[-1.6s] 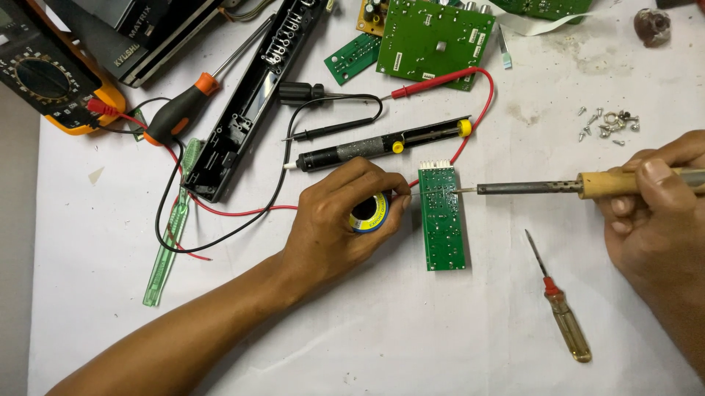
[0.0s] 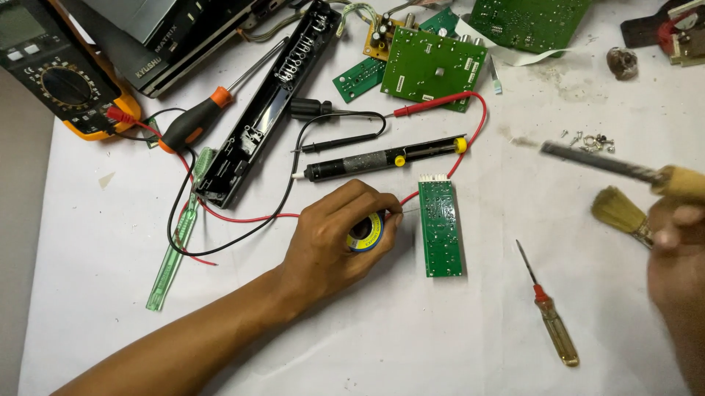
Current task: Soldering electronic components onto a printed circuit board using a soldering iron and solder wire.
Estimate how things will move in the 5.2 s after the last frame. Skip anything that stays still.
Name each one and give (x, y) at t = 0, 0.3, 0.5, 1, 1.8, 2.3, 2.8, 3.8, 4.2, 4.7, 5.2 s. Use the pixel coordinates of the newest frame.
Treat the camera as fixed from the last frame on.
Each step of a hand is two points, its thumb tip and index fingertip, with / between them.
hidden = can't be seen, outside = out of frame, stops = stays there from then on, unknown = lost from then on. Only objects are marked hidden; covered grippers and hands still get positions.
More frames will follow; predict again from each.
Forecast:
wooden-handled soldering iron: (666, 180) (602, 211) (607, 206) (621, 219) (589, 285) (570, 281) (568, 281) (591, 276) (597, 274) (590, 275) (588, 276)
blue and yellow solder wire spool: (362, 230) (375, 241) (380, 250) (382, 271) (364, 275) (365, 276) (365, 276) (369, 275) (377, 274) stops
left hand: (396, 214)/(397, 214) (409, 229)/(411, 224) (416, 240)/(420, 230) (416, 265)/(422, 258) (390, 273)/(390, 268) (390, 272)/(392, 270) (391, 272)/(393, 270) (402, 272)/(401, 269) (413, 271)/(414, 265) stops
right hand: (695, 218)/(688, 206) (659, 208)/(644, 212) (664, 203)/(642, 207) (675, 197)/(661, 209) (619, 264)/(635, 301) (625, 270)/(624, 273) (621, 269)/(617, 274) (632, 265)/(634, 287) (647, 259)/(641, 273) (625, 255)/(625, 292) (619, 249)/(625, 295)

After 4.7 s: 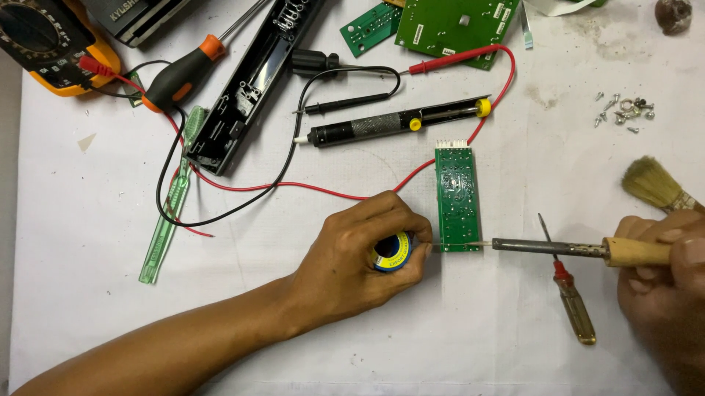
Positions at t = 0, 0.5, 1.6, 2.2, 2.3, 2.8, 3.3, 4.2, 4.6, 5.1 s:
wooden-handled soldering iron: (614, 252) (613, 253) (614, 251) (617, 253) (620, 252) (620, 251) (621, 251) (612, 240) (603, 242) (591, 245)
blue and yellow solder wire spool: (390, 250) (390, 249) (386, 247) (387, 248) (388, 248) (388, 247) (388, 248) (376, 238) stops
left hand: (426, 248)/(429, 242) (427, 249)/(430, 241) (421, 245)/(421, 239) (422, 245)/(422, 239) (421, 245)/(421, 242) (422, 244)/(422, 240) (420, 244)/(423, 240) (407, 238)/(410, 235) stops
right hand: (655, 232)/(652, 271) (650, 225)/(654, 274) (657, 228)/(656, 274) (663, 233)/(660, 266) (684, 229)/(670, 246) (671, 230)/(670, 252) (667, 233)/(668, 251) (646, 246)/(655, 257) (638, 259)/(636, 274) (641, 248)/(633, 271)

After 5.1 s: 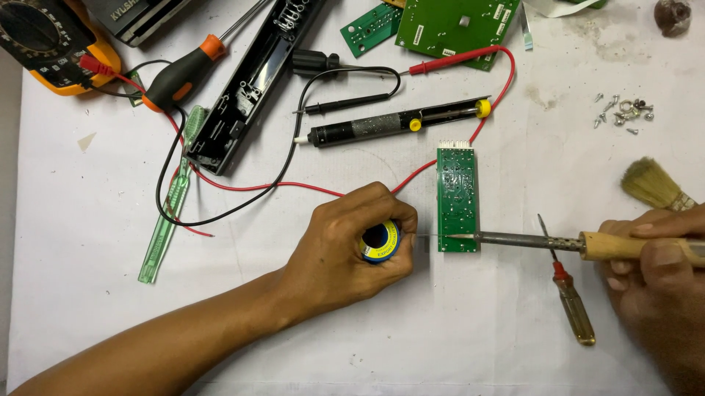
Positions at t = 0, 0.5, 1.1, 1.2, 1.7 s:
right hand: (640, 248)/(632, 271) (643, 243)/(629, 268) (643, 238)/(632, 258) (639, 247)/(629, 279) (647, 239)/(638, 241)

